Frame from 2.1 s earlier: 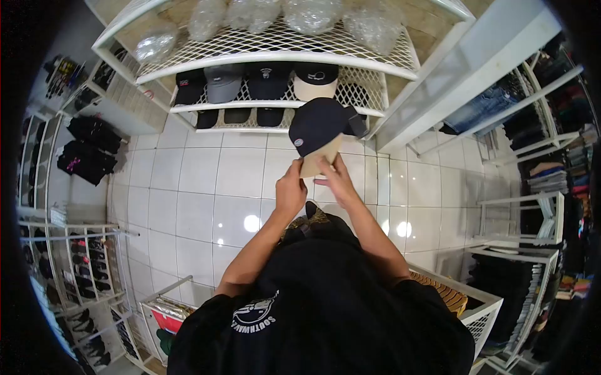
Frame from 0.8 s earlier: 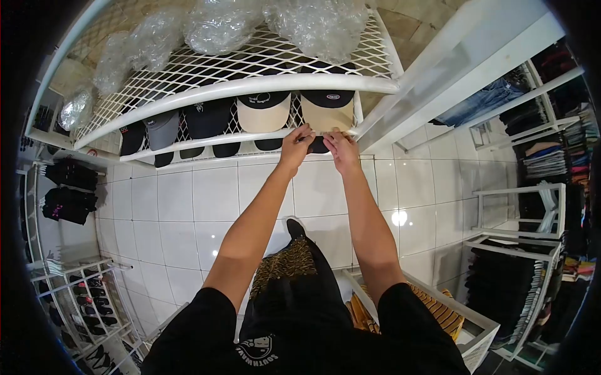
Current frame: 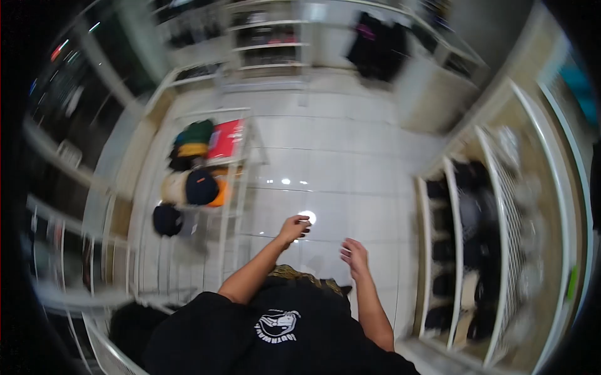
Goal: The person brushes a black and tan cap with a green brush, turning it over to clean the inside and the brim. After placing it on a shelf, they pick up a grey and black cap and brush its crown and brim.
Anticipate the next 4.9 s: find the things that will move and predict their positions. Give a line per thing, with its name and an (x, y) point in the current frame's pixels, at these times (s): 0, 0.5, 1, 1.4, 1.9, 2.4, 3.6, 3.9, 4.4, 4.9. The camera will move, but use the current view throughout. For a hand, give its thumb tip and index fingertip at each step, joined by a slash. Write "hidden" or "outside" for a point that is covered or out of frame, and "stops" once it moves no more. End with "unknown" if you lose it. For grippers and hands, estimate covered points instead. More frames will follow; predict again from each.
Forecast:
grey and black cap: (169, 220) (169, 220) (168, 219) (176, 210) (213, 197) (323, 237) (470, 312) (478, 305) (503, 299) (462, 274)
green brush: (572, 282) (572, 282) (572, 282) (572, 282) (572, 282) (572, 282) (572, 282) (572, 282) (573, 280) (494, 265)
left hand: (309, 220)/(309, 216) (200, 239)/(200, 237) (171, 221)/(159, 216) (180, 218)/(178, 216) (198, 203)/(199, 197) (306, 203)/(318, 193) (496, 282)/(498, 288) (498, 278)/(497, 283) (519, 276)/(520, 271) (478, 240)/(475, 243)
right hand: (347, 240)/(345, 237) (209, 221)/(211, 222) (194, 229)/(194, 229) (199, 220)/(204, 226) (233, 187)/(237, 189) (356, 216)/(359, 214) (506, 309)/(499, 298) (512, 306)/(508, 297) unknown

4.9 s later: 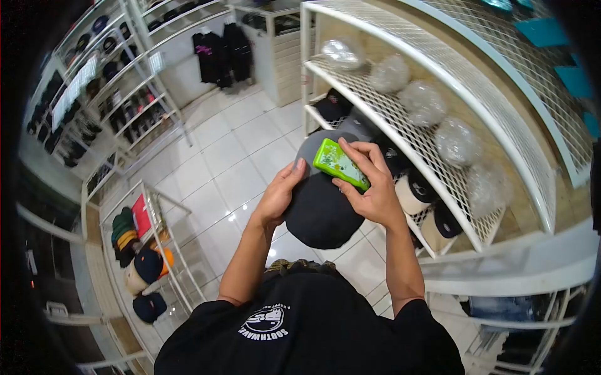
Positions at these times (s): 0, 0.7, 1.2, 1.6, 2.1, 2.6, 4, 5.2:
grey and black cap: (324, 195) (212, 237) (176, 253) (175, 255) (176, 258) (172, 260) (145, 249) (185, 249)
green brush: (340, 164) (204, 198) (171, 213) (165, 238) (177, 217) (173, 238) (138, 227) (171, 217)
left hand: (301, 157)/(316, 159) (163, 198)/(215, 197) (135, 224)/(176, 220) (135, 227)/(176, 224) (136, 235)/(175, 231) (154, 238)/(165, 245) (123, 235)/(133, 228) (158, 224)/(168, 219)
right hand: (342, 178)/(344, 138) (210, 210)/(193, 182) (175, 225)/(160, 199) (171, 249)/(150, 227) (178, 231)/(166, 205) (179, 245)/(161, 223) (142, 231)/(126, 205) (180, 223)/(154, 197)

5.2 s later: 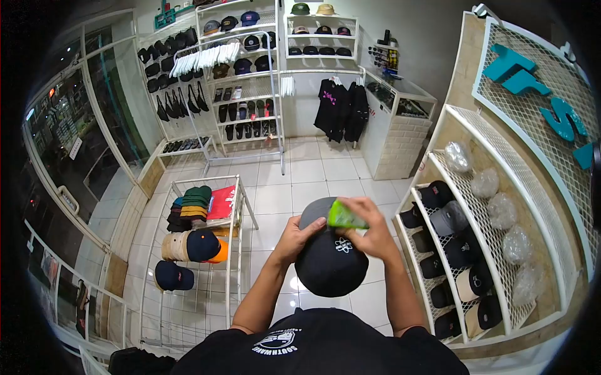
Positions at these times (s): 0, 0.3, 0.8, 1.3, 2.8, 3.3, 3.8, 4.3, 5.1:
grey and black cap: (330, 247) (341, 256) (349, 264) (339, 264) (267, 257) (266, 256) (271, 255) (268, 253) (274, 256)
green brush: (346, 217) (362, 219) (364, 244) (363, 239) (289, 237) (283, 239) (294, 236) (295, 239) (301, 234)
left hand: (321, 216)/(325, 218) (332, 226)/(335, 226) (339, 232)/(344, 236) (324, 236)/(330, 238) (256, 231)/(264, 233) (253, 227)/(261, 229) (254, 227)/(262, 229) (248, 222)/(260, 223) (252, 227)/(263, 227)
right hand: (346, 226)/(344, 195) (357, 231)/(362, 201) (362, 254)/(360, 226) (357, 249)/(365, 221) (287, 243)/(289, 217) (279, 251)/(279, 223) (289, 244)/(293, 219) (289, 249)/(293, 223) (294, 241)/(303, 218)

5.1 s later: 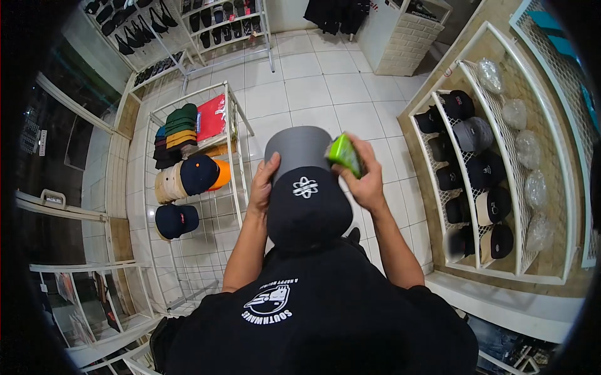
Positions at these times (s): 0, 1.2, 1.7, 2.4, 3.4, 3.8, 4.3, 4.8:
grey and black cap: (307, 187) (304, 197) (294, 188) (306, 194) (305, 197) (305, 197) (302, 197) (306, 198)
green brush: (345, 156) (326, 171) (335, 172) (334, 155) (315, 160) (323, 157) (310, 165) (317, 156)
left hand: (271, 152)/(285, 149) (285, 159)/(295, 157) (258, 151)/(270, 147) (287, 157)/(298, 158) (283, 145)/(306, 165) (283, 148)/(297, 178) (262, 144)/(312, 156) (268, 145)/(313, 157)
right hand: (335, 166)/(346, 133) (324, 182)/(319, 148) (326, 183)/(332, 150) (326, 166)/(331, 131) (316, 172)/(312, 139) (319, 172)/(312, 137) (311, 172)/(307, 138) (313, 168)/(311, 135)

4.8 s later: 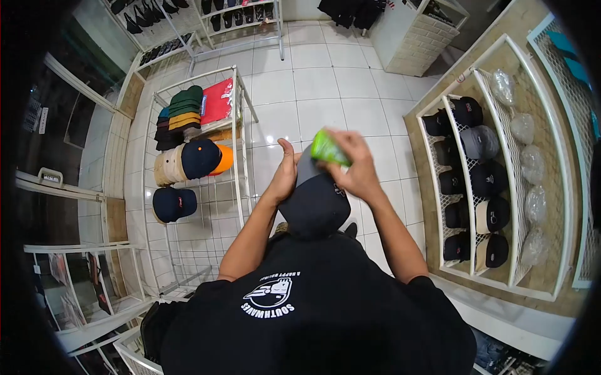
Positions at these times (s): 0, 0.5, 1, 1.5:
grey and black cap: (315, 192) (312, 189) (307, 179) (323, 179)
green brush: (330, 150) (334, 166) (347, 166) (358, 133)
left hand: (280, 134)/(325, 151) (305, 143)/(316, 152) (281, 131)/(303, 135) (289, 135)/(307, 138)
right hand: (324, 162)/(326, 128) (330, 177)/(330, 145) (338, 176)/(346, 146) (347, 141)/(361, 115)

